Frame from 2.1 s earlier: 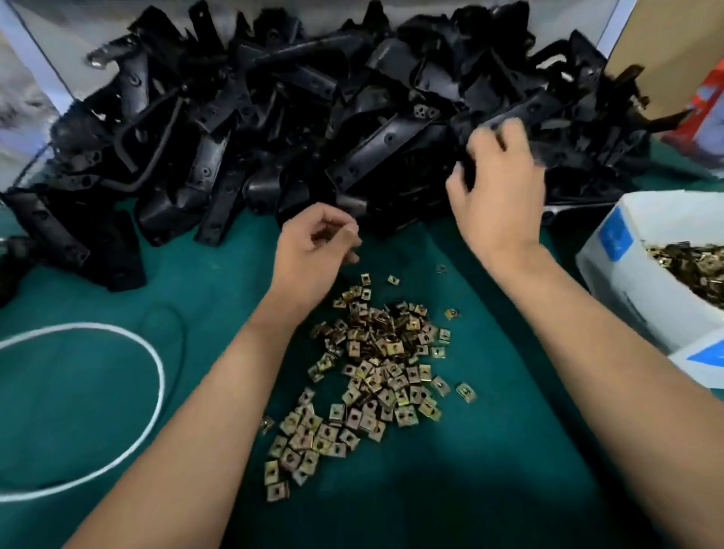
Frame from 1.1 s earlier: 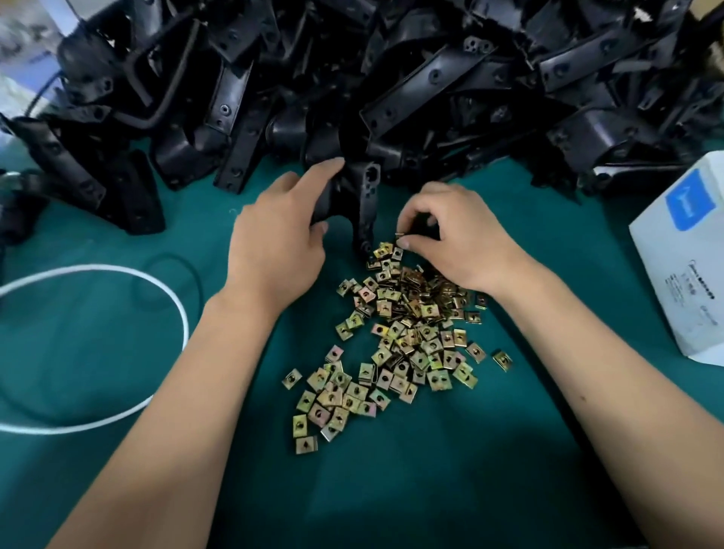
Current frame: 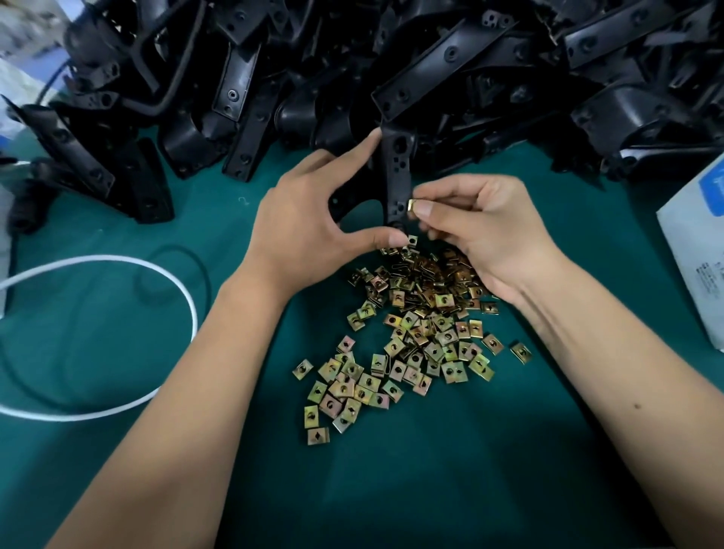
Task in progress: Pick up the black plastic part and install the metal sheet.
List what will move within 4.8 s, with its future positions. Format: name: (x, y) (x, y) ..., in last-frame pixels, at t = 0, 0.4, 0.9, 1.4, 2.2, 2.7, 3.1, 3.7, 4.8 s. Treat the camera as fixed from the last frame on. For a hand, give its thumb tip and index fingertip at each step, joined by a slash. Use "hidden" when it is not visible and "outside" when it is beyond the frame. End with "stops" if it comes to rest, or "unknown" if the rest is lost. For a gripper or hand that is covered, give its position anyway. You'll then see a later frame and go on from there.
black plastic bracket: (377, 179) (379, 181) (399, 168) (376, 165) (402, 197) (410, 206) (412, 210) (414, 209) (442, 193)
brass metal clip: (412, 207) (410, 212) (412, 203) (392, 190) (414, 215) (423, 226) (425, 229) (428, 224) (453, 210)
brass metal clip: hidden hidden hidden hidden (444, 175) (439, 188) (437, 191) (431, 186) hidden
left hand: (413, 230)/(373, 124) (413, 235)/(378, 132) (416, 224)/(381, 127) (400, 204)/(352, 140) (418, 227)/(395, 149) (425, 239)/(411, 158) (431, 243)/(416, 160) (440, 241)/(419, 158) (458, 229)/(426, 139)
right hand: (416, 212)/(416, 195) (412, 217)/(420, 196) (410, 208)/(413, 199) (430, 200)/(423, 177) (448, 186)/(444, 178) (444, 193)/(442, 188) (440, 193)/(461, 191) (444, 182)/(440, 184) (447, 165)/(445, 163)

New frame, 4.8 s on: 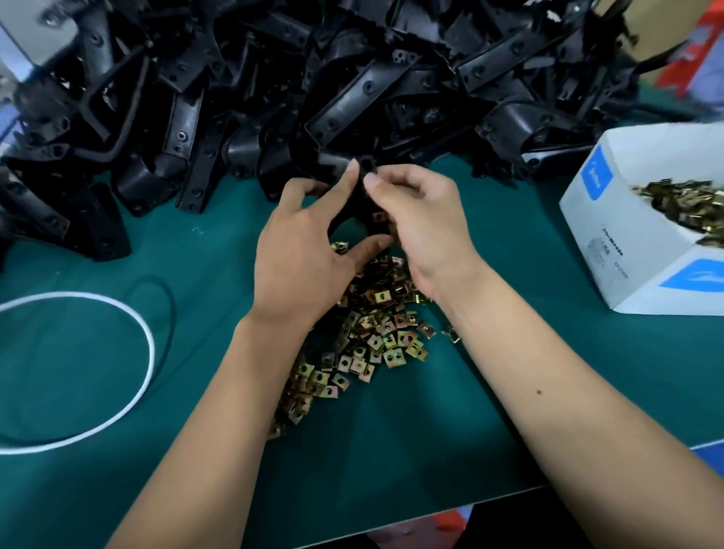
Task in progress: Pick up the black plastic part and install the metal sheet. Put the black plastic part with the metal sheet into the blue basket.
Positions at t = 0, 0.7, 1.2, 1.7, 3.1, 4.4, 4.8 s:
black plastic bracket: (362, 204) outside outside hidden hidden hidden hidden
black plastic bracket: hidden hidden hidden hidden (253, 144) (285, 255) (291, 258)
brass metal clip: hidden hidden hidden hidden (338, 208) (328, 212) (329, 220)
left hand: (385, 233)/(349, 160) outside outside outside (221, 155)/(215, 170) (304, 220)/(317, 225) (314, 227)/(323, 220)
right hand: (368, 180)/(368, 179) outside outside outside (340, 216)/(337, 205) (335, 219)/(336, 208) (336, 215)/(336, 217)

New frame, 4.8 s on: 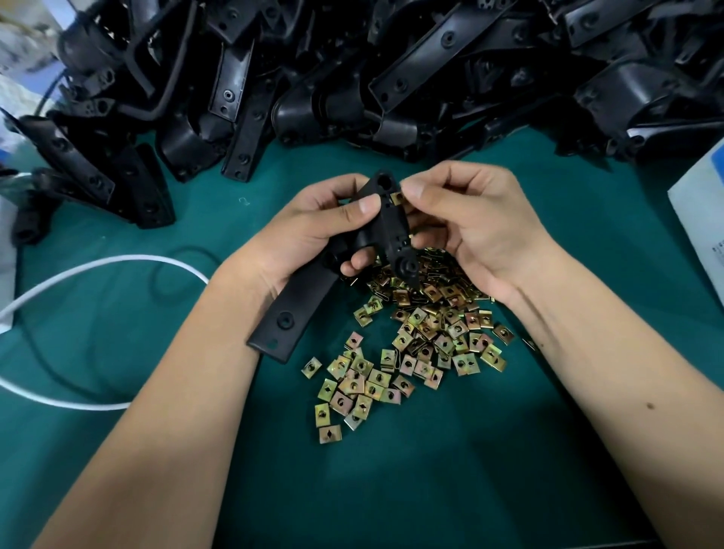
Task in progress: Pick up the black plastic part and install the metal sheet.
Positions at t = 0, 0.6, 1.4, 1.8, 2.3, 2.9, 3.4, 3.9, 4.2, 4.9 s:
black plastic bracket: (348, 240) (312, 215) (325, 235) (328, 242) (330, 239) (334, 220) (340, 223) (343, 224) (346, 221) (653, 178)
brass metal clip: (397, 198) (338, 158) (351, 171) (360, 179) (361, 178) (356, 161) (367, 169) hidden hidden hidden
brass metal clip: hidden (421, 201) (402, 201) (396, 205) (390, 210) (381, 193) (390, 203) (388, 195) (393, 191) outside
left hand: (379, 205)/(387, 198) (334, 168)/(338, 182) (368, 217)/(358, 195) (378, 225)/(366, 204) (383, 225)/(367, 201) (350, 164)/(358, 162) (361, 172)/(372, 174) (358, 170)/(359, 154) (360, 168)/(361, 155) outside
right hand: (406, 193)/(406, 195) (426, 194)/(418, 200) (410, 201)/(390, 196) (402, 201)/(404, 200) (395, 208)/(403, 198) (370, 205)/(382, 206) (364, 208)/(388, 216) (369, 200)/(386, 211) (369, 204)/(392, 205) outside

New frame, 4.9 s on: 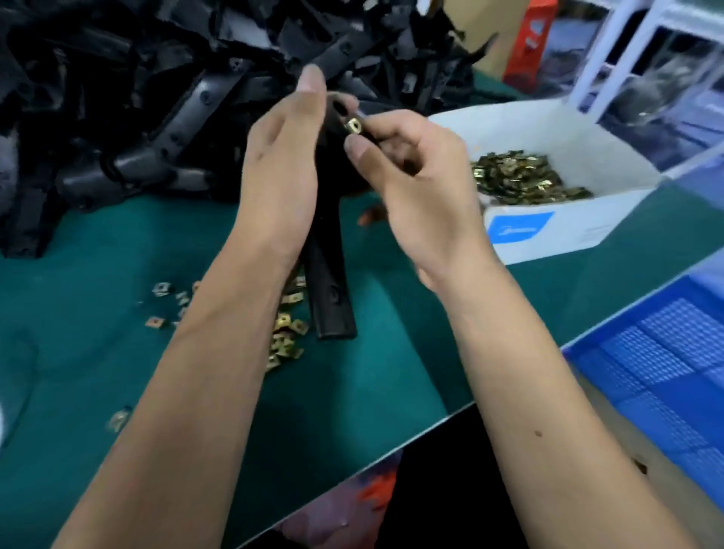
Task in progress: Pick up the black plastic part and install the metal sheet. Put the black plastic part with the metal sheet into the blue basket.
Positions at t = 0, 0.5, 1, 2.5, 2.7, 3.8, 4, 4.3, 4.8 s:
black plastic bracket: (330, 187) outside (639, 424) hidden hidden hidden hidden hidden hidden
black plastic bracket: hidden hidden hidden hidden hidden (120, 234) (131, 242) (157, 237) (160, 242)
brass metal clip: hidden hidden hidden hidden hidden hidden hidden (185, 251) (190, 229)
left hand: (317, 83)/(353, 126) outside/(702, 358) (623, 410)/(621, 405) (209, 196)/(182, 103) (198, 199)/(174, 101) (89, 275)/(64, 226) (92, 275)/(64, 224) (121, 270)/(105, 235) (198, 243)/(162, 199)
right hand: (355, 145)/(350, 144) outside (665, 439)/(653, 440) (261, 128)/(276, 92) (246, 131)/(270, 92) (126, 289)/(159, 257) (158, 300)/(170, 284) (186, 257)/(192, 262) (194, 228)/(199, 228)

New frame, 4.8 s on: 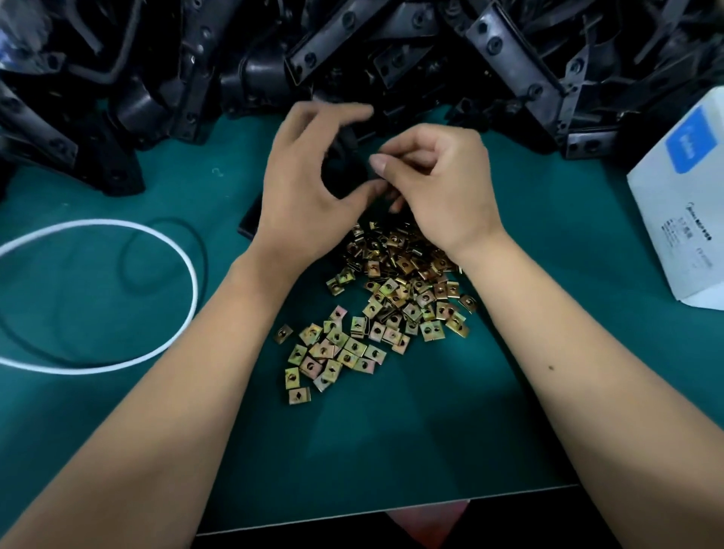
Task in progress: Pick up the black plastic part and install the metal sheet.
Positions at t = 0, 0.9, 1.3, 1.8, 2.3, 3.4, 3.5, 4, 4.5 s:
black plastic bracket: (342, 168) (339, 185) (323, 167) (334, 141) (353, 146) (310, 130) (314, 133) (325, 137) (348, 149)
brass metal clip: (373, 161) (373, 180) (417, 151) (396, 163) (391, 158) (335, 138) (339, 142) (350, 149) (374, 164)
brass metal clip: hidden hidden hidden hidden hidden hidden hidden (370, 243) (397, 141)
left hand: (379, 179)/(358, 121) (388, 196)/(379, 183) (377, 161)/(344, 178) (370, 176)/(330, 105) (389, 192)/(349, 103) (348, 160)/(297, 87) (352, 164)/(302, 87) (360, 173)/(315, 96) (381, 195)/(349, 102)
right hand: (379, 161)/(381, 162) (377, 185)/(384, 185) (424, 159)/(417, 152) (404, 174)/(395, 162) (400, 165)/(392, 159) (342, 236)/(353, 237) (342, 234)/(357, 232) (360, 242)/(367, 240) (405, 149)/(397, 133)

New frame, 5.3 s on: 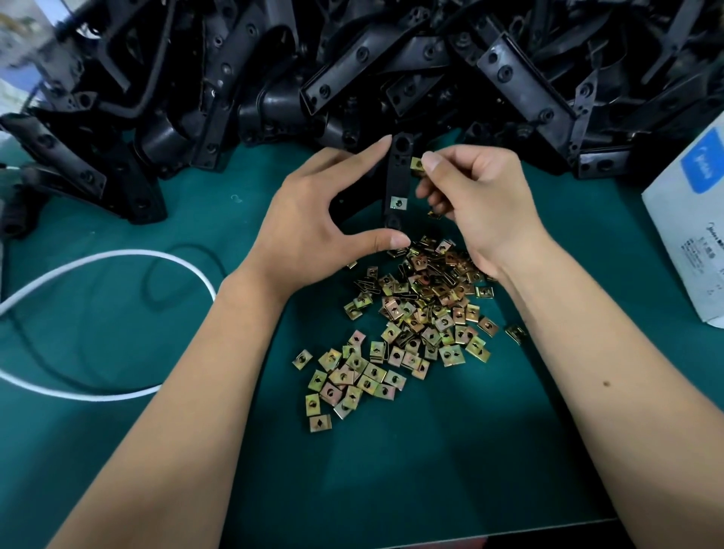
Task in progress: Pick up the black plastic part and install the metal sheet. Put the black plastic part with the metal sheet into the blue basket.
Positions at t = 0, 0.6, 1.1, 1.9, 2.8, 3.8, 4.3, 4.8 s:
black plastic bracket: (376, 190) (382, 196) (388, 207) outside outside hidden hidden hidden
black plastic bracket: hidden hidden hidden hidden hidden (339, 145) (352, 158) (261, 137)
brass metal clip: (398, 203) (405, 208) (409, 216) hidden hidden hidden hidden hidden
brass metal clip: hidden hidden hidden hidden hidden hidden (361, 219) (390, 204)
left hand: (406, 235)/(380, 142) (412, 238)/(389, 150) (418, 250)/(398, 155) outside outside (325, 181)/(318, 153) (354, 170)/(344, 157) (261, 160)/(230, 158)
right hand: (428, 160)/(415, 175) (428, 166)/(416, 179) (419, 168)/(416, 190) outside outside (337, 264)/(369, 237) (363, 211)/(366, 226) (390, 215)/(380, 201)

